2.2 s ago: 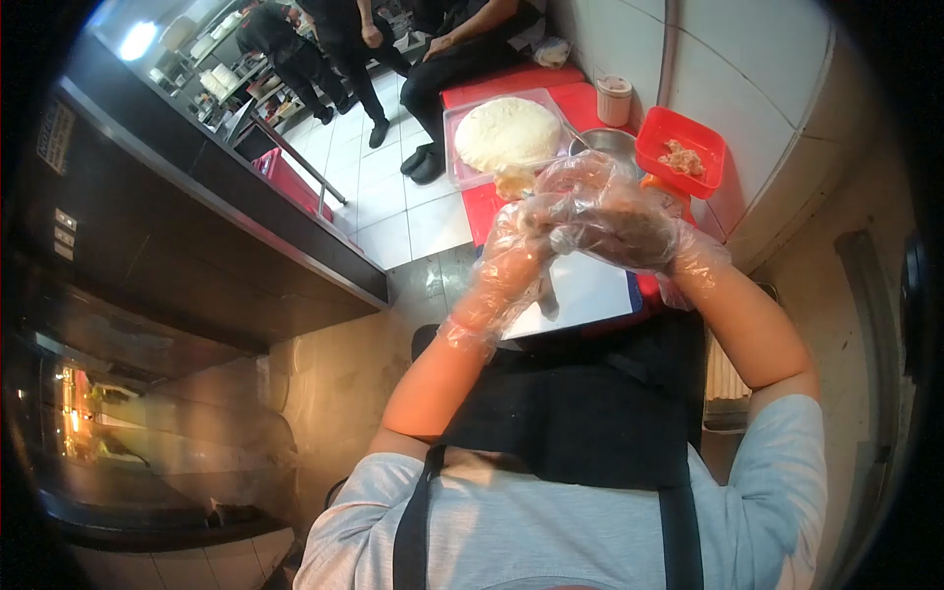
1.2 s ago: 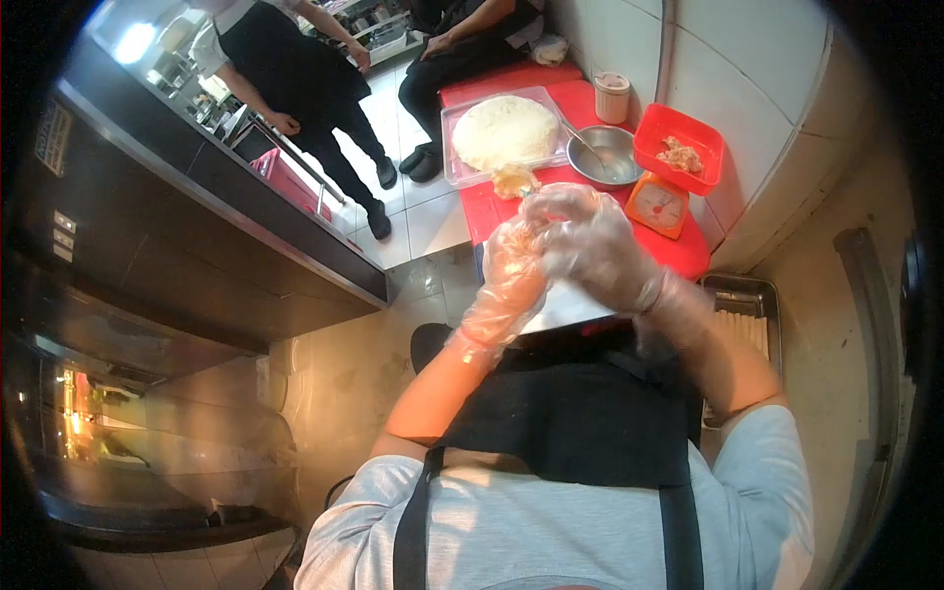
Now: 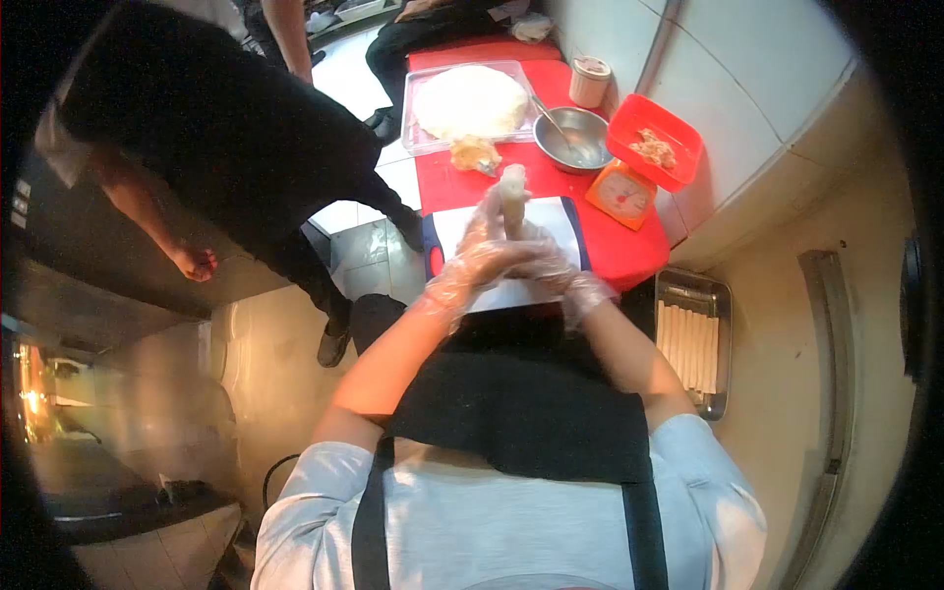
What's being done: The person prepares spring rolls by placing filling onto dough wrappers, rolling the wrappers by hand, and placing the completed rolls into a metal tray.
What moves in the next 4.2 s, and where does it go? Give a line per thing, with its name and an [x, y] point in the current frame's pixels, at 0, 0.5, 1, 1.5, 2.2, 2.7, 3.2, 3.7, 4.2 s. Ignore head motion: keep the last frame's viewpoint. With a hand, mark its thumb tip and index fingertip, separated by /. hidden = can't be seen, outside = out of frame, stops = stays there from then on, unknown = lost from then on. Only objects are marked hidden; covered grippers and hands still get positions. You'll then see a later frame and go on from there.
pale spring roll: [512, 204] [509, 211] [506, 218] [503, 226] [485, 250] [495, 267] [620, 255] [675, 332] hidden
left hand: [545, 242]/[519, 187] [556, 236]/[549, 209] [555, 237]/[543, 210] [532, 242]/[531, 223] [440, 212]/[446, 212] [465, 271]/[462, 256] [461, 162]/[458, 158] [473, 248]/[469, 245] [491, 267]/[485, 235]
right hand: [498, 265]/[494, 227] [525, 239]/[521, 222] [518, 230]/[513, 225] [515, 266]/[503, 223] [571, 200]/[557, 173] [511, 280]/[519, 260] [608, 270]/[613, 235] [666, 327]/[671, 326] [718, 237]/[735, 228]

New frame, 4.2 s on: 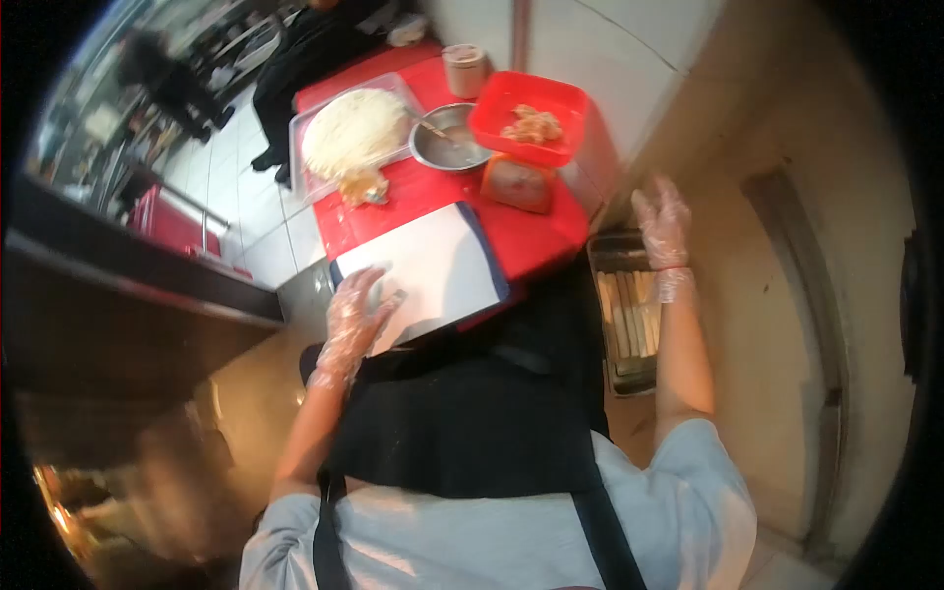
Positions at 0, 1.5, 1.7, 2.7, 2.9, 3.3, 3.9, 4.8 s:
left hand: [393, 302]/[379, 272] [404, 307]/[392, 278] [404, 307]/[391, 279] [402, 307]/[392, 285] [403, 306]/[392, 284] [401, 306]/[389, 289] [404, 309]/[390, 284] [408, 341]/[395, 290]
right hand: [634, 196]/[652, 180] [417, 251]/[410, 233] [418, 250]/[411, 232] [418, 247]/[413, 232] [417, 247]/[412, 232] [419, 245]/[414, 231] [417, 250]/[412, 231] [455, 324]/[436, 265]

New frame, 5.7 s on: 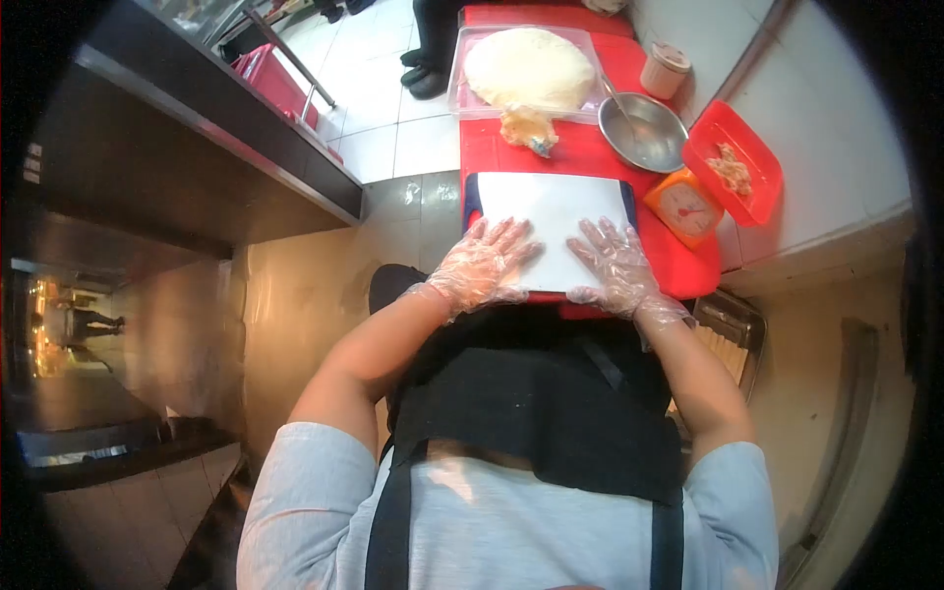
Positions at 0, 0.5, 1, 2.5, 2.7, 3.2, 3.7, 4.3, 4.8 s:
small plastic piping bag of filling: [528, 130] [528, 130] [528, 130] [528, 130] [528, 130] [528, 130] [528, 130] [530, 128] [566, 157]
left hand: [522, 293]/[539, 241] [546, 258]/[555, 223] [547, 258]/[552, 226] [546, 258]/[548, 230] [548, 259]/[549, 229] [546, 258]/[549, 229] [547, 257]/[549, 228] [543, 141]/[523, 104] [529, 110]/[531, 106]
right hand: [573, 293]/[576, 237] [564, 238]/[574, 206] [565, 239]/[575, 205] unknown

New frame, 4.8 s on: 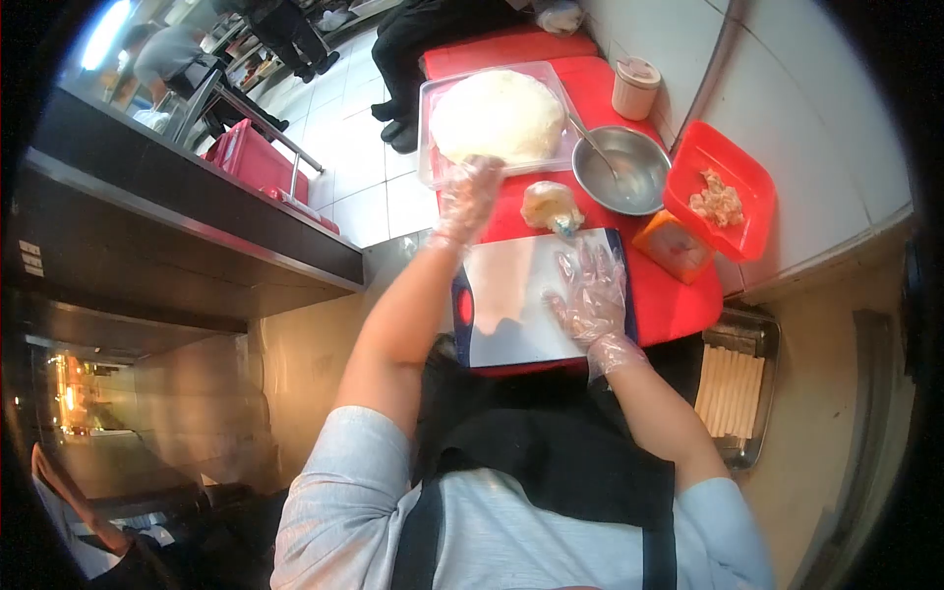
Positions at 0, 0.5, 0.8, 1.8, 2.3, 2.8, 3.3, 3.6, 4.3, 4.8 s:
thin round dough wrapper: hidden hidden hidden hidden hidden hidden [534, 107] [533, 108] [533, 117] [516, 120]
left hand: [500, 175]/[501, 169] [480, 162]/[496, 137] [479, 150]/[486, 140] [525, 155]/[521, 155] [565, 135]/[551, 128] [534, 125]/[528, 126] [513, 126]/[513, 122] [516, 120]/[512, 116] [507, 123]/[507, 120] [496, 122]/[494, 119]
right hand: [550, 297]/[564, 253] [548, 295]/[562, 253] [549, 294]/[563, 250] [548, 294]/[561, 251] [548, 291]/[563, 248] [547, 290]/[562, 249] [513, 134]/[528, 117] [520, 131]/[530, 130] [527, 125]/[537, 128] [518, 125]/[535, 132]

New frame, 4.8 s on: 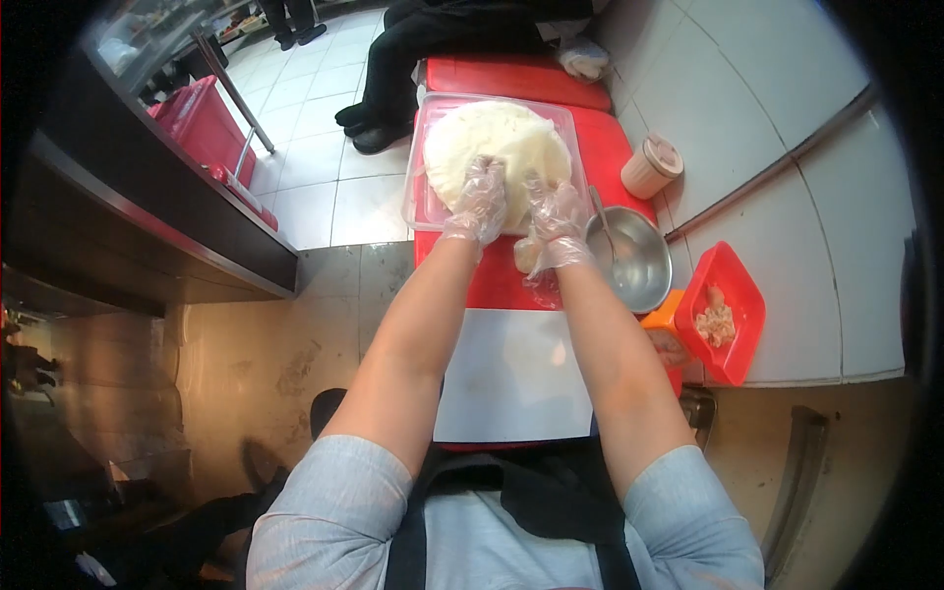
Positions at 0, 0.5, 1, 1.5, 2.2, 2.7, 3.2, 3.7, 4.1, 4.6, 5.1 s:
thin round dough wrapper: [519, 165] [508, 156] [603, 187] [585, 381] [548, 406] stops
thin round dough wrapper: [487, 145] [456, 148] [357, 131] [546, 150] [620, 263] stops
left hand: [509, 169]/[504, 162] [457, 125]/[474, 128] [320, 82]/[338, 88] [493, 123]/[461, 102] [502, 372]/[495, 347] [502, 370]/[498, 348] [498, 369]/[499, 348] [502, 369]/[498, 346] [501, 369]/[499, 348] stops
right hand: [533, 181]/[545, 191] [553, 138]/[555, 144] [636, 163]/[644, 145] [619, 352]/[605, 338] [728, 469]/[730, 457] [670, 483]/[672, 473] [665, 488]/[668, 471] [650, 492]/[656, 471] [631, 465]/[639, 463] [638, 463]/[636, 458] [635, 459]/[632, 450]

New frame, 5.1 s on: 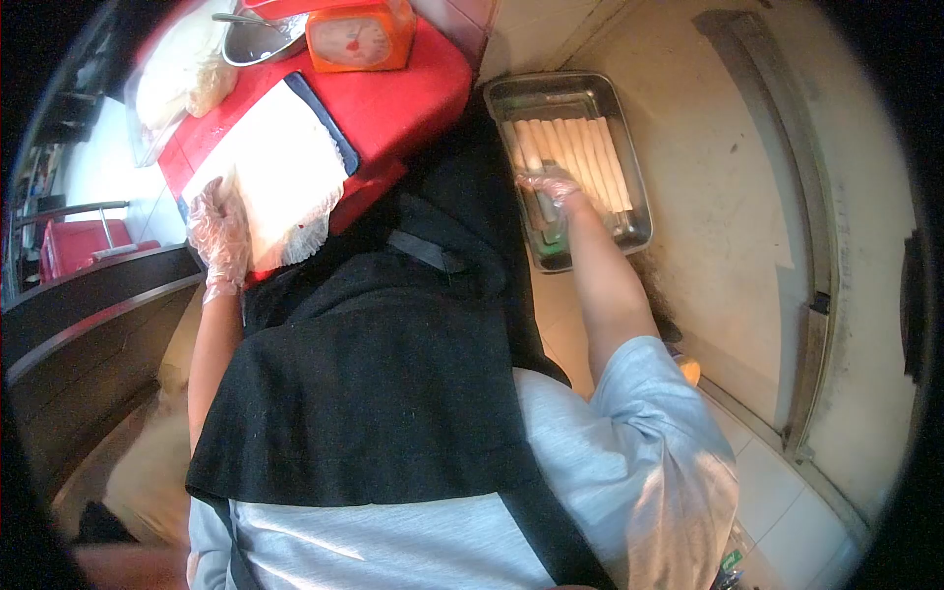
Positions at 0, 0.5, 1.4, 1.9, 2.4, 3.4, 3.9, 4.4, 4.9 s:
pair of pale spring rolls: [528, 156] [572, 149] [610, 149] [602, 152] [610, 166] stops
pale spring roll: hidden hidden [527, 172] [527, 172] [527, 172] [556, 189] [560, 149] [571, 161] [567, 154]
right hand: [512, 179]/[519, 173] [570, 167]/[569, 163] [605, 164]/[616, 160] [582, 166]/[598, 153] [532, 175]/[538, 166] [569, 155]/[571, 142] [551, 128]/[565, 118] [577, 196]/[584, 174] [563, 172]/[567, 163]

